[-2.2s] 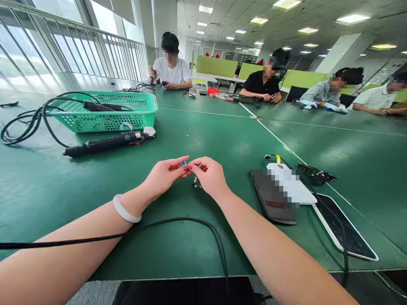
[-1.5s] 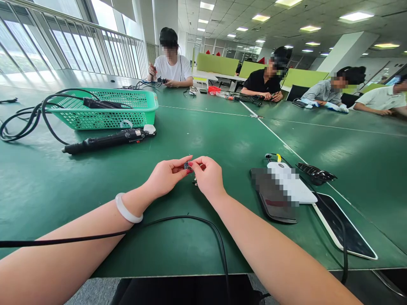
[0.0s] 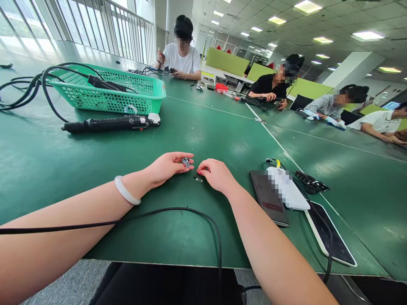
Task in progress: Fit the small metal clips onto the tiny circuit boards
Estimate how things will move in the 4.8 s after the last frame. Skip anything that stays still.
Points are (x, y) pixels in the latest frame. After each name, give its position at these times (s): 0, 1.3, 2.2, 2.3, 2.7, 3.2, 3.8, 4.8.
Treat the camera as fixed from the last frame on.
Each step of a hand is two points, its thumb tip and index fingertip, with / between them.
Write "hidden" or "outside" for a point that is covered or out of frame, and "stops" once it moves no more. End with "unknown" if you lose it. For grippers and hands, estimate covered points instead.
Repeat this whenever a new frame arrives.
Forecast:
tiny blue circuit board: (186, 162) (189, 166) stops
left hand: (189, 167)/(194, 158) (194, 171)/(192, 164) (194, 171)/(193, 166) (195, 170)/(193, 165) (196, 171)/(192, 166) (195, 172)/(192, 166) (195, 171)/(193, 165) (196, 171)/(197, 168)
right hand: (202, 171)/(199, 175) (192, 160)/(191, 166) (191, 161)/(192, 166) (192, 160)/(191, 165) (194, 163)/(191, 167) (197, 161)/(193, 166) (198, 162)/(196, 163) (197, 166)/(194, 171)

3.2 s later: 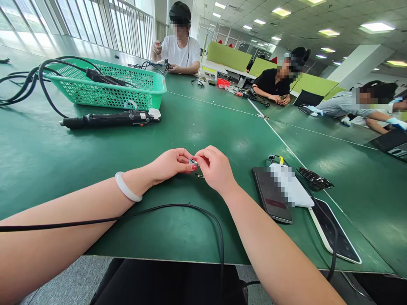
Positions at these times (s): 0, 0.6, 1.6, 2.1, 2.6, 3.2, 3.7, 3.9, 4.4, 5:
right hand: (199, 157)/(195, 162) (199, 157)/(198, 159) (199, 161)/(196, 167) (204, 160)/(202, 161) (199, 163)/(198, 167) (201, 156)/(198, 160) (201, 157)/(197, 163) (200, 157)/(196, 163) (195, 161)/(197, 159) (203, 174)/(202, 177)

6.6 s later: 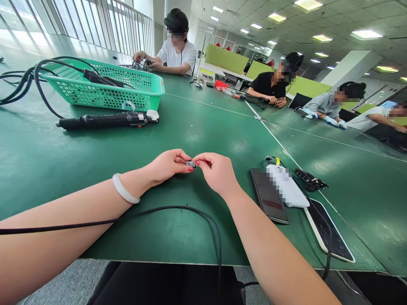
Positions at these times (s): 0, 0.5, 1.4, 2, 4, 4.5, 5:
tiny blue circuit board: (191, 164) (189, 164) (190, 163) (197, 158) hidden (97, 160) hidden
small metal clip: (192, 164) (190, 164) (191, 163) (198, 158) hidden (98, 160) hidden
left hand: (194, 170)/(189, 162) (193, 171)/(189, 162) (192, 169)/(189, 161) (193, 167)/(190, 148) unknown
right hand: (201, 161)/(192, 163) (196, 162)/(189, 164) (197, 163)/(194, 161) (201, 162)/(198, 157) (207, 159)/(204, 161) (207, 159)/(203, 162) (204, 161)/(201, 164)

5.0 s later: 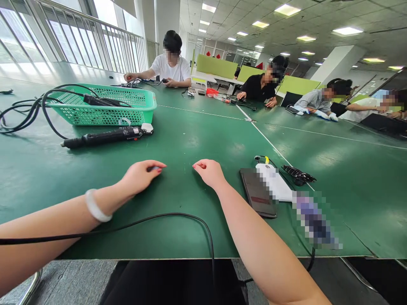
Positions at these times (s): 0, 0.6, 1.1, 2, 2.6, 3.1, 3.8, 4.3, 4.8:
tiny blue circuit board: hidden (188, 168) (180, 166) (178, 164) (184, 167) (184, 167) (179, 164) (183, 167) (183, 171)
left hand: (164, 172)/(164, 168) (188, 163)/(190, 160) (181, 162)/(185, 161) (182, 166)/(178, 162) (186, 170)/(185, 164) (187, 169)/(188, 162) (181, 164)/(181, 159) (181, 165)/(181, 164) (187, 169)/(185, 169)
right hand: (195, 166)/(193, 169) (193, 172)/(186, 173) (191, 179)/(189, 183) (180, 179)/(179, 180) (185, 166)/(187, 168) (183, 165)/(188, 167) (185, 179)/(185, 179) (190, 165)/(188, 169) (186, 169)/(186, 172)

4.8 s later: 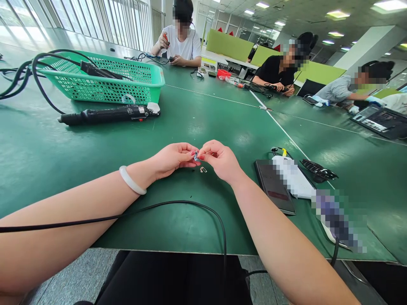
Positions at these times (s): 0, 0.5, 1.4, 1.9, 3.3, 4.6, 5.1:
tiny blue circuit board: (196, 157) (191, 149) (195, 154) (194, 151) (193, 159) (191, 156) (194, 157)
left hand: (201, 155)/(198, 155) (187, 149)/(189, 146) (195, 153)/(200, 152) (198, 155)/(200, 147) (199, 167)/(203, 162) (199, 160)/(200, 149) (198, 160)/(199, 156)
right hand: (199, 155)/(199, 158) (195, 168)/(195, 167) (200, 153)/(196, 156) (199, 154)/(199, 152) (198, 159)/(195, 163) (205, 170)/(204, 171) (205, 167)/(204, 169)

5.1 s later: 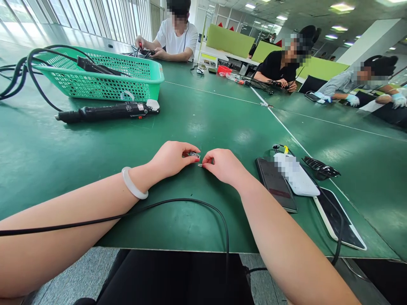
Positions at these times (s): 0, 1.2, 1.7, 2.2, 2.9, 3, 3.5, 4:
tiny blue circuit board: (194, 155) (190, 160) (192, 162) (193, 163) (193, 163) (193, 163) (194, 163) (198, 152)
small metal clip: (200, 164) (201, 164) (201, 162) (196, 163) (194, 163) (195, 163) (195, 163) (198, 152)
left hand: (198, 158)/(199, 154) (187, 164)/(187, 158) (190, 164)/(189, 161) (192, 166)/(188, 163) (192, 166)/(188, 163) (192, 165)/(188, 164) (192, 166)/(187, 163) (195, 163)/(195, 142)
right hand: (206, 164)/(205, 167) (209, 163)/(207, 168) (208, 160)/(208, 165) (202, 160)/(201, 165) (200, 161)/(198, 165) (200, 161)/(198, 165) (197, 165)/(196, 164) (203, 155)/(201, 154)

